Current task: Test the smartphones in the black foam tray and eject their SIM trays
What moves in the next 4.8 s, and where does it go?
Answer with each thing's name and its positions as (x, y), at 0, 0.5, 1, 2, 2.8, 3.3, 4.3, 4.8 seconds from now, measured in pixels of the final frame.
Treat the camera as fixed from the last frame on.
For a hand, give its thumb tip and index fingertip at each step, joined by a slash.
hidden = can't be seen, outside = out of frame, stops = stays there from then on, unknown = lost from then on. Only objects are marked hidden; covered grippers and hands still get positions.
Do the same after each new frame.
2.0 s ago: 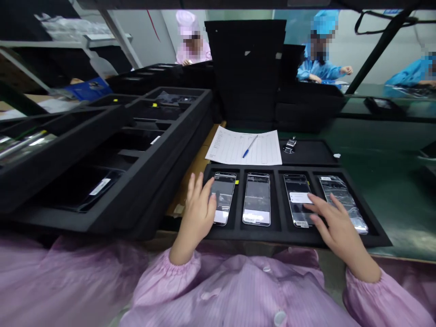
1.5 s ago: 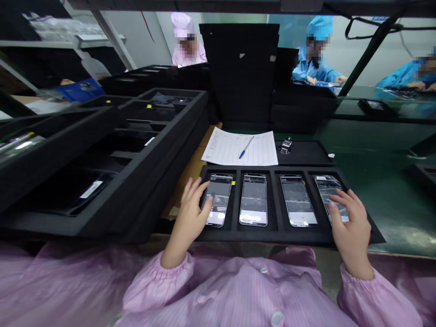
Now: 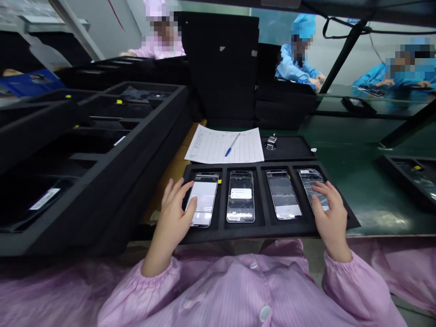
left hand: (195, 197)/(196, 182) (211, 211)/(221, 196) (190, 201)/(195, 190) (213, 203)/(220, 190) (182, 188)/(189, 178) (185, 187)/(191, 173) (197, 183)/(195, 172) (199, 189)/(209, 181)
right hand: (316, 197)/(312, 191) (315, 197)/(312, 192) (301, 207)/(290, 197) (318, 199)/(317, 184) (317, 200)/(313, 188) (268, 213)/(258, 194) (362, 218)/(349, 211) (323, 225)/(309, 216)

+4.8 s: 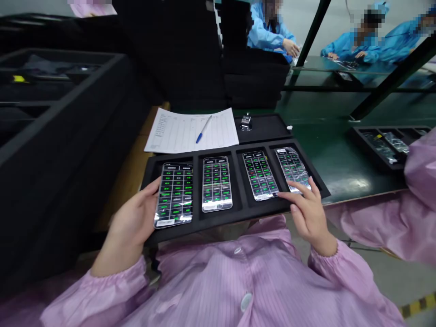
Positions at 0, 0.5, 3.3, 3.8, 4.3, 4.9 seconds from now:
left hand: (163, 185)/(174, 174) (163, 188)/(170, 182) (155, 194)/(158, 186) (153, 194)/(157, 187) (156, 191)/(162, 182) (158, 190)/(164, 181)
right hand: (296, 202)/(283, 195) (231, 221)/(219, 217) unknown

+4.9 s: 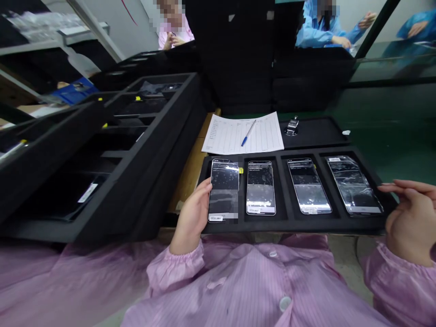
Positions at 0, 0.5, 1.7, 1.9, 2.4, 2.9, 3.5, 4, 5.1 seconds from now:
smartphone with yellow sticker: (224, 190) (224, 190) (224, 190) (224, 187) (212, 182) (216, 183) (220, 190) stops
smartphone with yellow sticker: (260, 187) (260, 187) (260, 187) (260, 187) (260, 187) (260, 187) (260, 187) hidden (271, 180)
bunch of small metal test plugs: hidden hidden hidden hidden (260, 226) (308, 189) (305, 193) (306, 195) (287, 229)
left hand: (215, 185)/(217, 177) (214, 186)/(217, 178) (225, 193)/(222, 177) (234, 195)/(222, 179) (233, 192)/(213, 177) (214, 189)/(206, 169) (255, 186)/(249, 161) unknown

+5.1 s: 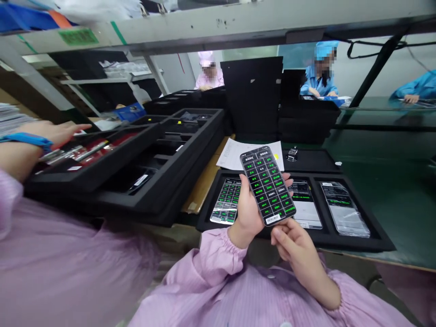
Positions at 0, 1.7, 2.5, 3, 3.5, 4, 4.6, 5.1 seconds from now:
smartphone with yellow sticker: (268, 185) (267, 197) stops
smartphone with yellow sticker: (305, 203) (312, 197) (301, 167) (303, 200) stops
smartphone in wrinkled plastic film: (344, 208) (344, 208) (344, 208) (344, 208) (350, 199) (361, 191) (334, 182) (347, 201)
bunch of small metal test plugs: (278, 228) (339, 239) (331, 221) (391, 225) (403, 251) (368, 236) (387, 250) hidden
left hand: (242, 172)/(282, 172) (316, 200)/(311, 189) (306, 179)/(295, 163) (333, 207)/(332, 178) (365, 206)/(343, 181) (369, 204)/(357, 184) (345, 193)/(332, 180) (361, 196)/(340, 177)
right hand: (274, 227)/(274, 230) (344, 241)/(348, 246) (338, 220)/(335, 234) (394, 220)/(388, 231) (404, 247)/(413, 262) (371, 231)/(366, 239) (385, 247)/(386, 261) (372, 173)/(390, 185)

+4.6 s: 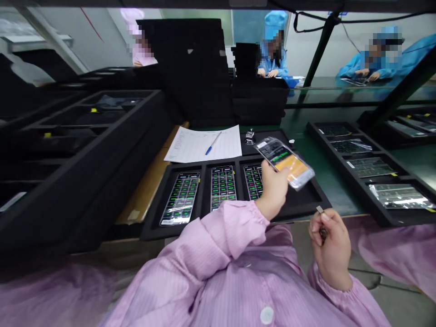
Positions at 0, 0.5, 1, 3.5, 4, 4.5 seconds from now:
smartphone in wrinkled plastic film: (285, 163) (295, 178) (287, 180) stops
bunch of small metal test plugs: (321, 216) hidden hidden (265, 146) stops
left hand: (292, 172)/(281, 161) (302, 173)/(287, 157) (132, 194)/(130, 182) (181, 181)/(169, 167) (200, 196)/(169, 170) (196, 191)/(165, 167)
right hand: (320, 214)/(321, 225) (309, 150)/(323, 159) (260, 131)/(264, 131) unknown

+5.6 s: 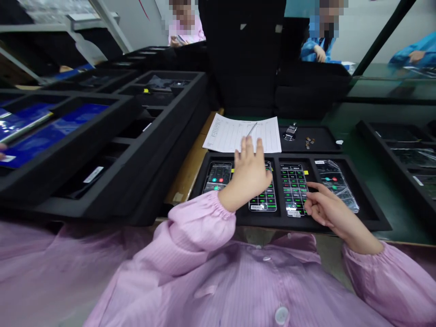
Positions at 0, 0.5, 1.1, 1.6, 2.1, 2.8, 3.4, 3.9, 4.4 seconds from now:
left hand: (265, 171)/(258, 141) (272, 180)/(267, 147) (272, 177)/(275, 158) (268, 176)/(275, 157) (261, 156)/(263, 136) (218, 191)/(223, 181) (218, 198)/(226, 190) (218, 195)/(223, 184) (217, 194)/(225, 182)
right hand: (305, 193)/(303, 185) (305, 193)/(302, 185) (305, 192)/(303, 184) (349, 189)/(352, 170) (313, 194)/(301, 184) (274, 199)/(268, 186) (286, 198)/(280, 187) (319, 196)/(307, 190) (354, 195)/(343, 188)

